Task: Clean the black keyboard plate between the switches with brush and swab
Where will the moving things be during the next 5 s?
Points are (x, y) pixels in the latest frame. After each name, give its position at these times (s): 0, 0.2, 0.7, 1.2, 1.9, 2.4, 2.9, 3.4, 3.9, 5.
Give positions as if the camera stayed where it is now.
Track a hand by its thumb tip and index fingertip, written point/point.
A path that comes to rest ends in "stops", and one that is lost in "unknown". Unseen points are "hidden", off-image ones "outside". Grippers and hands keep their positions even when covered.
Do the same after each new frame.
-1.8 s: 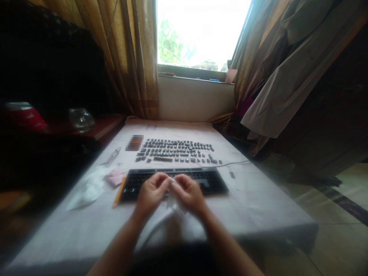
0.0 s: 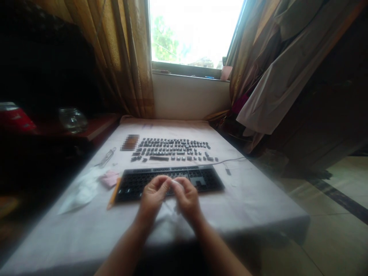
white cleaning wipe: (170, 190) (174, 183) (175, 179) (182, 180) (197, 178) (205, 163) (202, 166) stops
left hand: (172, 180)/(170, 182) (174, 183)/(171, 184) (180, 191)/(179, 194) (178, 192)/(175, 188) (183, 179)/(182, 184) (169, 191)/(169, 168) (165, 196)/(168, 170) (168, 194)/(168, 170) (168, 193)/(168, 170) (169, 191)/(169, 170)
right hand: (174, 183)/(172, 186) (178, 181)/(176, 184) (178, 181)/(176, 181) (183, 182)/(181, 181) (194, 175)/(193, 177) (202, 162)/(201, 163) (201, 166)/(199, 167) stops

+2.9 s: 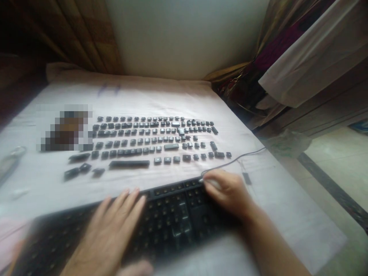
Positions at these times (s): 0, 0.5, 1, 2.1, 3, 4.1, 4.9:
white cleaning wipe: (211, 182) (208, 184) (210, 184) (209, 183) (203, 188) (202, 187) (188, 222)
left hand: (142, 250)/(144, 201) (147, 251)/(145, 201) (147, 249)/(145, 202) (148, 247)/(146, 202) (147, 247)/(145, 201) (148, 246)/(145, 201) (144, 245)/(148, 211)
right hand: (208, 181)/(204, 182) (207, 181)/(201, 183) (206, 181)/(200, 181) (206, 179)/(203, 182) (199, 183)/(196, 187) (198, 182)/(195, 184) (180, 219)/(175, 223)

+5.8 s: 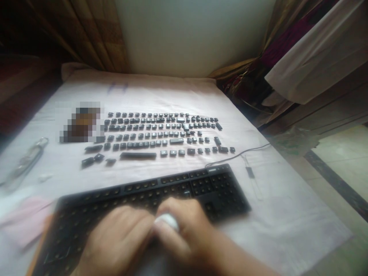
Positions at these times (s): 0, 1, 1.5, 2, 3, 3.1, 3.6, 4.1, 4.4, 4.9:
white cleaning wipe: (166, 222) (162, 224) (165, 223) (208, 175) (200, 179) (199, 179) (198, 179) (211, 174) (210, 180) (204, 184)
left hand: (145, 229)/(155, 228) (152, 231)/(158, 232) (153, 233)/(163, 224) (145, 228)/(151, 212) (136, 214)/(143, 204) (137, 214)/(143, 204) (137, 215)/(143, 205) (136, 213)/(142, 204) (114, 199)/(120, 190) (78, 179)/(79, 169)
right hand: (157, 225)/(159, 229) (155, 231)/(156, 223) (162, 222)/(160, 223) (205, 171)/(200, 172) (198, 174)/(195, 178) (197, 175)/(194, 178) (196, 174)/(193, 178) (207, 171)/(203, 172) (204, 178)/(202, 182) (200, 182)/(198, 186)

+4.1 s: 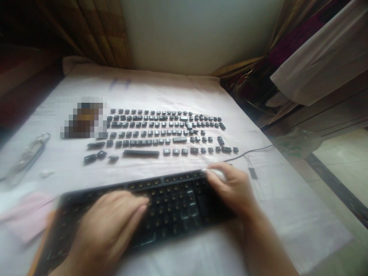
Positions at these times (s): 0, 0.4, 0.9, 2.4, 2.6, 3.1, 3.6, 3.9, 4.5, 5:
white cleaning wipe: (215, 174) (214, 180) (207, 184) (205, 185) (205, 185) (222, 176) (216, 181) (214, 183) stops
left hand: (139, 212)/(145, 203) (117, 197)/(124, 188) (81, 176)/(81, 166) (92, 175)/(93, 169) stops
right hand: (211, 171)/(207, 172) (208, 179)/(206, 182) (204, 182)/(202, 186) (201, 183)/(199, 188) (203, 182)/(199, 187) (217, 173)/(214, 176) (213, 179)/(211, 183) (211, 181)/(209, 185) (209, 181)/(206, 186) (209, 183)/(207, 187)

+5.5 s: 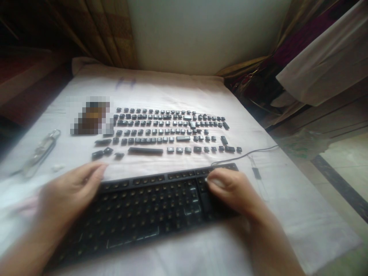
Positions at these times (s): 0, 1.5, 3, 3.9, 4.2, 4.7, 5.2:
white cleaning wipe: (215, 182) (222, 180) (221, 180) (221, 181) (222, 181) (232, 177) (227, 187)
right hand: (212, 180)/(210, 185) (218, 179)/(216, 183) (217, 179)/(215, 183) (218, 180)/(215, 184) (219, 180)/(215, 184) (227, 175)/(223, 177) (222, 186)/(221, 190)

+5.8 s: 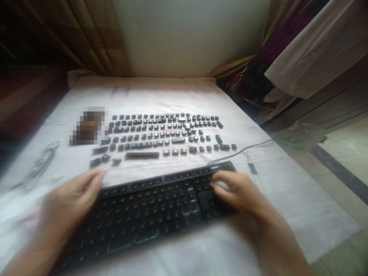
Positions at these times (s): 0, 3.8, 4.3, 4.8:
white cleaning wipe: (221, 184) (213, 184) stops
right hand: (217, 184)/(214, 187) (209, 180)/(207, 185) stops

